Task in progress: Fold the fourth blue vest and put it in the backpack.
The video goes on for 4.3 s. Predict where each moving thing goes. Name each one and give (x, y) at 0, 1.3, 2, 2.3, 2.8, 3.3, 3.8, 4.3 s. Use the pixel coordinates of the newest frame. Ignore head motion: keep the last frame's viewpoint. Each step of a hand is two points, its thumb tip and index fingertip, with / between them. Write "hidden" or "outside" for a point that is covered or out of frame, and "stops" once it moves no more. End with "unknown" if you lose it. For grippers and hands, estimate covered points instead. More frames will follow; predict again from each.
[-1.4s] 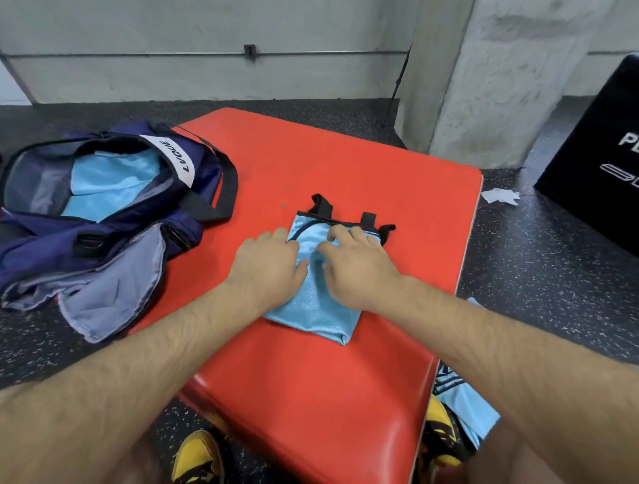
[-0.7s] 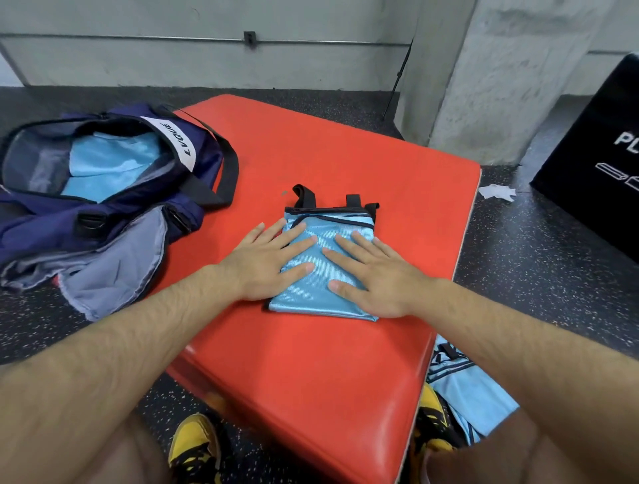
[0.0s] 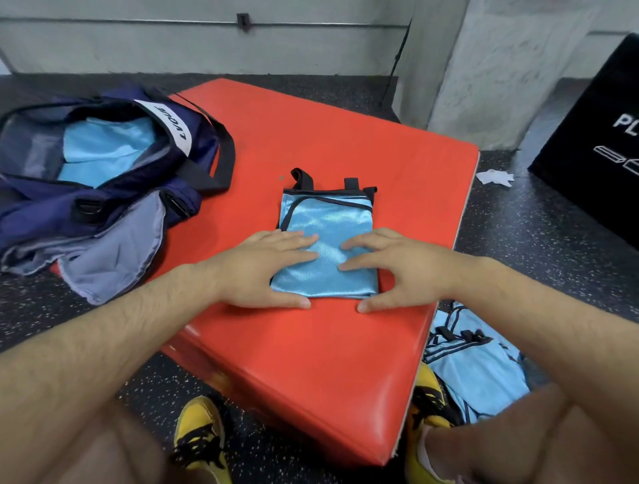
light blue vest with black trim: (326, 245) (326, 230) (327, 230) (326, 227) (321, 240) (225, 208) (33, 169) (77, 129)
left hand: (311, 301)/(320, 251) (289, 215)/(293, 208) (324, 228)/(328, 201) (315, 209)/(319, 186) (292, 235)/(298, 219) (185, 203)/(188, 177) outside (43, 136)/(56, 113)
right hand: (359, 308)/(339, 267) (368, 224)/(355, 221) (336, 229)/(335, 201) (343, 227)/(350, 203) (355, 241)/(350, 227) (278, 203)/(261, 179) (87, 153)/(65, 127) (108, 130)/(94, 120)

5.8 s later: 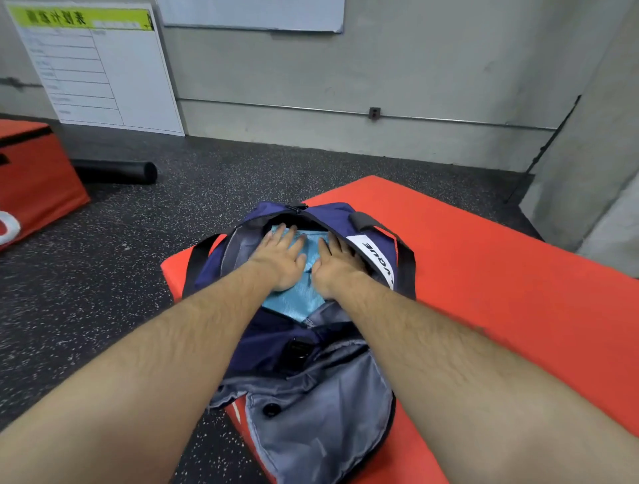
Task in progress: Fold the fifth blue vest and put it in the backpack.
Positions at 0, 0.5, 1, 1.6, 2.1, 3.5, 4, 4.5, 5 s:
light blue vest with black trim: (310, 254) (353, 277) stops
light blue vest with black trim: outside outside outside outside outside outside outside outside (532, 342)
left hand: (301, 253)/(299, 233) (335, 247)/(332, 247) outside outside outside outside outside outside (604, 338)/(608, 308)
right hand: (318, 261)/(324, 236) (372, 268)/(366, 246) outside outside outside outside outside outside outside

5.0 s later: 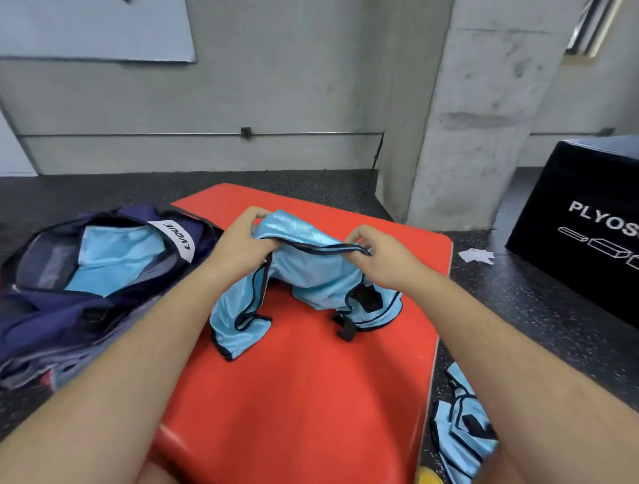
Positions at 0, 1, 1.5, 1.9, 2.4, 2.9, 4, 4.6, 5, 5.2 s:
light blue vest with black trim: (305, 271) (307, 295) (292, 273) (297, 287) (293, 282) (290, 277) (291, 292) (294, 258) (295, 236) (294, 240)
left hand: (280, 241)/(278, 223) (330, 270)/(331, 245) (254, 232)/(257, 233) (316, 259)/(313, 249) (271, 264)/(279, 236) (270, 247)/(271, 244) (323, 252)/(320, 249) (245, 193)/(244, 195) (191, 128)/(189, 132) (169, 133)/(175, 129)
right hand: (348, 251)/(350, 248) (325, 259)/(328, 259) (338, 254)/(338, 248) (320, 259)/(319, 255) (345, 256)/(342, 255) (356, 255)/(354, 254) (321, 259)/(333, 264) (385, 229)/(391, 226) (429, 187)/(429, 186) (441, 158)/(441, 163)

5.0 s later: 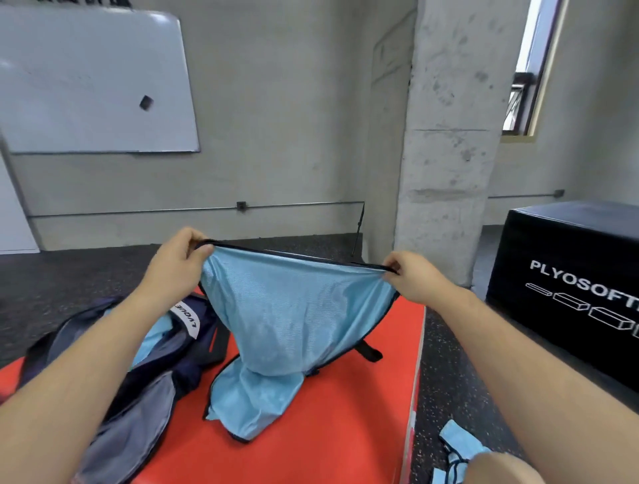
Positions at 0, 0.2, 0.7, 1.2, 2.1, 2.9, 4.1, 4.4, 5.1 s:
light blue vest with black trim: (285, 319) (285, 323) (280, 312) (299, 322) (303, 250) (315, 366) (302, 378) stops
left hand: (211, 244)/(210, 247) (196, 250)/(201, 248) (167, 220)/(156, 224) (189, 192)/(182, 192) (217, 246)/(219, 240) (266, 417)/(260, 407) (276, 402)/(267, 379) (331, 400)/(327, 374) (376, 351)/(374, 336)
right hand: (385, 273)/(384, 272) (388, 255)/(389, 257) (410, 200)/(418, 217) (407, 199)/(410, 197) (402, 238)/(394, 234) (368, 408)/(375, 401) (300, 411)/(303, 384) (337, 403)/(344, 379) (386, 346)/(384, 340)

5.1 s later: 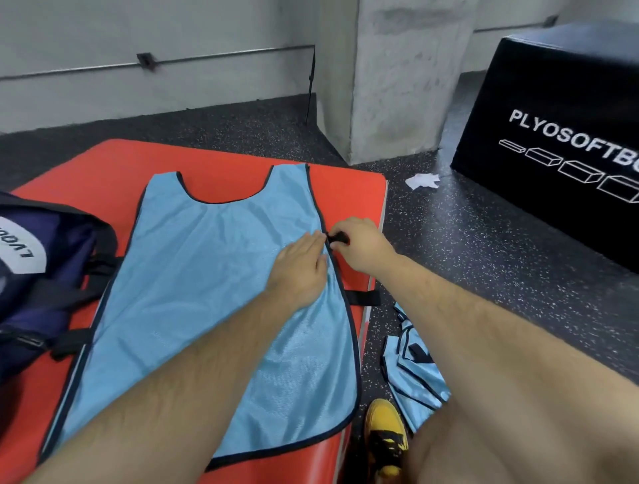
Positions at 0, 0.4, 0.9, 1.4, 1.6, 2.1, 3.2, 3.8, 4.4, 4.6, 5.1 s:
light blue vest with black trim: (220, 299) (216, 301) (223, 306) (207, 311) (198, 320) (180, 346) (177, 311) (197, 362) (240, 301) (243, 296) (251, 288)
left hand: (321, 253)/(320, 232) (324, 254)/(325, 234) (214, 288)/(214, 262) (167, 380)/(166, 337) (150, 394)/(139, 352) (209, 483)/(204, 463) outside outside (132, 240)/(131, 251) (139, 237)/(136, 248) (157, 225)/(150, 231)
right hand: (335, 243)/(333, 235) (344, 230)/(337, 225) (226, 282)/(230, 276) (165, 395)/(176, 355) (184, 417)/(187, 366) (232, 480)/(239, 441) (351, 273)/(360, 285) (370, 243)/(381, 255) (330, 217)/(332, 227) (327, 214)/(330, 222) (325, 205)/(332, 211)

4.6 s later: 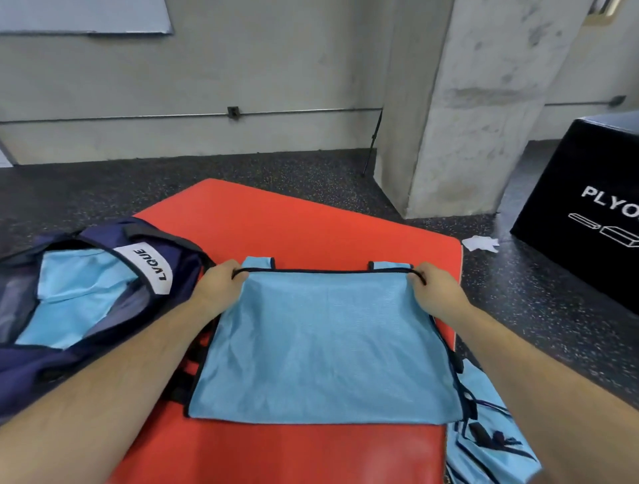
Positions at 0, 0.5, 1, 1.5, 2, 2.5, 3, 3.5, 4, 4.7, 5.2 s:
light blue vest with black trim: (326, 342) (328, 334) (325, 333) (321, 328) (315, 214) (338, 295) (312, 242) (320, 311) (324, 321) (327, 350) (332, 369)
left hand: (243, 272)/(238, 282) (254, 262)/(247, 267) (254, 263)/(246, 266) (248, 251)/(252, 253) (199, 161)/(219, 165) (126, 189)/(166, 149) (148, 167)/(166, 152) (230, 375)/(239, 359) (292, 359)/(282, 326) (332, 364)/(316, 326) (267, 311)/(258, 283)
right hand: (413, 274)/(414, 282) (407, 265)/(412, 271) (403, 266)/(409, 269) (399, 265)/(401, 261) (447, 184)/(418, 179) (566, 182)/(517, 144) (470, 175)/(447, 151) (419, 360)/(413, 344) (371, 350)/(379, 319) (344, 369)/(352, 335) (281, 331)/(283, 299)

